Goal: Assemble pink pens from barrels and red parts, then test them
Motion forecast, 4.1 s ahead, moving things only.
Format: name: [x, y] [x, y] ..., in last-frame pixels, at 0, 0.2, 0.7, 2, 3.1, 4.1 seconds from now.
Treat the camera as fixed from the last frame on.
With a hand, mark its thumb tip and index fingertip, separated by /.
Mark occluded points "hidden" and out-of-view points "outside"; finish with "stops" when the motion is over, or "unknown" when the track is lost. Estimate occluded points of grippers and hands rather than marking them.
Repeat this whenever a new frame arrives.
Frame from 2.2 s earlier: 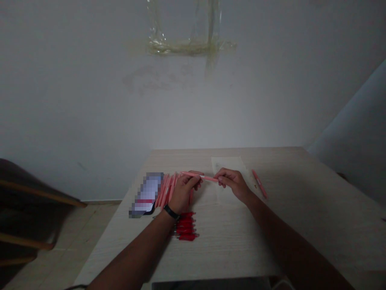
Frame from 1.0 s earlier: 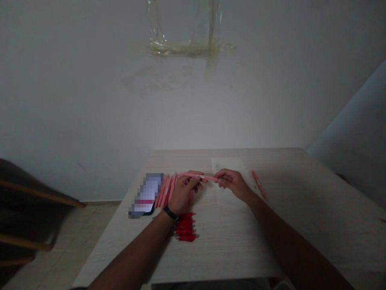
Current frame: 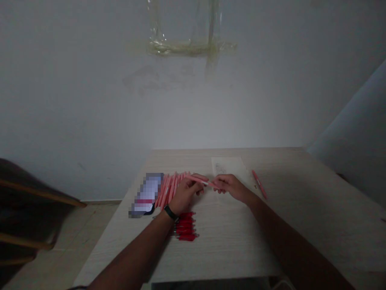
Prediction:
pink pen: [203, 182] [206, 185] [223, 177] [263, 183] stops
left hand: [204, 182]/[207, 181] [206, 185]/[209, 183] [208, 186]/[209, 180] [208, 188]/[211, 185] stops
right hand: [215, 182]/[214, 189] [213, 190]/[215, 192] [231, 183]/[230, 184] [264, 180]/[264, 182] [264, 180]/[264, 183] [258, 185]/[262, 180]

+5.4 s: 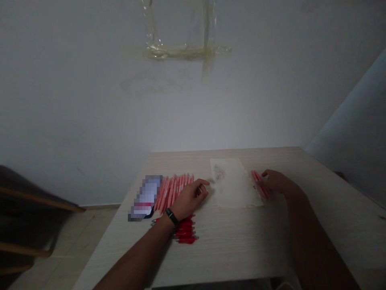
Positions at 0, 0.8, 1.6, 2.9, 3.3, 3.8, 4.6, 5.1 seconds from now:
pink pen barrel: hidden [192, 184] [193, 183] [204, 175] [196, 175] [197, 175] [196, 186] [197, 186]
pink pen front section: hidden hidden hidden [198, 189] [205, 191] [210, 183] [208, 187] [207, 186]
left hand: [208, 192]/[210, 187] [191, 184]/[187, 188] [193, 190]/[191, 193] [199, 186]/[198, 191] [203, 186]/[203, 190] stops
right hand: [258, 180]/[262, 178] [222, 190]/[224, 190] [222, 190]/[223, 191] [221, 190]/[222, 191] [212, 192]/[212, 192] [215, 187]/[216, 188] [211, 189]/[214, 189] [208, 188]/[213, 190]

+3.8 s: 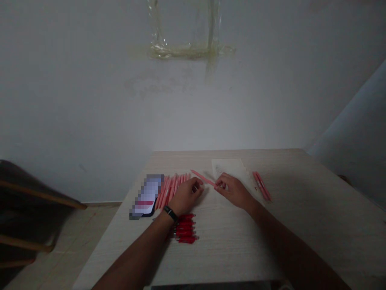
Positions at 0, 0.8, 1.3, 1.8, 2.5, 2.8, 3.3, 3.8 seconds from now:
pink pen barrel: [198, 175] [197, 186] stops

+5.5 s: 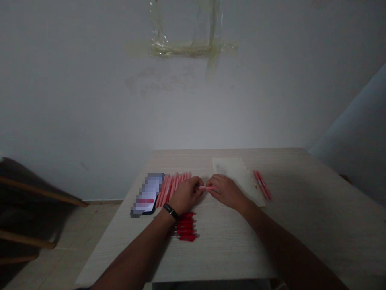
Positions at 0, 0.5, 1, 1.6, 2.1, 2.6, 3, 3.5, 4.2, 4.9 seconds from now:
pink pen barrel: [200, 188] [200, 188] [200, 187] [199, 187] [200, 187] [198, 185] [197, 184] [205, 191] [210, 198] [207, 198]
pink pen front section: [210, 188] [210, 188] [211, 188] [211, 189] [212, 188] [214, 187] [218, 183] [219, 182] [218, 183] [214, 186]
thin white pen refill: hidden hidden hidden hidden [206, 188] [207, 186] [209, 180] [211, 178] [210, 178] [205, 185]
left hand: [204, 189]/[203, 189] [204, 190]/[203, 190] [204, 189]/[204, 189] [204, 188]/[205, 188] [203, 188]/[203, 189] [201, 186]/[202, 186] [198, 185]/[201, 183] [203, 193]/[207, 193] [211, 199]/[211, 198] [203, 187]/[205, 186]
right hand: [208, 190]/[209, 189] [206, 191]/[209, 191] [208, 190]/[209, 190] [208, 191]/[209, 190] [209, 190]/[207, 190] [214, 188]/[211, 189] [218, 184]/[215, 184] [219, 183]/[216, 182] [218, 184]/[215, 182] [213, 187]/[209, 187]

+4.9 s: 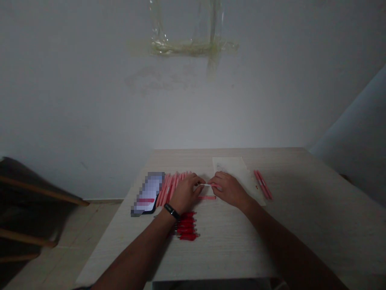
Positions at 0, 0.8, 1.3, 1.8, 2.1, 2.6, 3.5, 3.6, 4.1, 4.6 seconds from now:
pink pen front section: [214, 185] [212, 187] [214, 185] [221, 180] [222, 179] stops
thin white pen refill: [206, 184] [205, 188] [206, 187] [208, 184] [208, 184] [208, 183] [208, 191] stops
right hand: [213, 187]/[209, 187] [211, 190]/[210, 190] [214, 187]/[212, 188] [221, 182]/[219, 182] stops

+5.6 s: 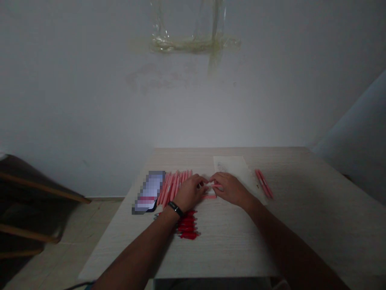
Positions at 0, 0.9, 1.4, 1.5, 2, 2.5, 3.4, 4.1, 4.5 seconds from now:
left hand: [206, 188]/[208, 184] [205, 188]/[206, 188] [202, 184]/[203, 182] [202, 184]/[203, 181] [202, 185]/[203, 183] [203, 185]/[204, 183] [202, 181]/[202, 184] [199, 182]/[200, 182] [197, 183]/[199, 184]

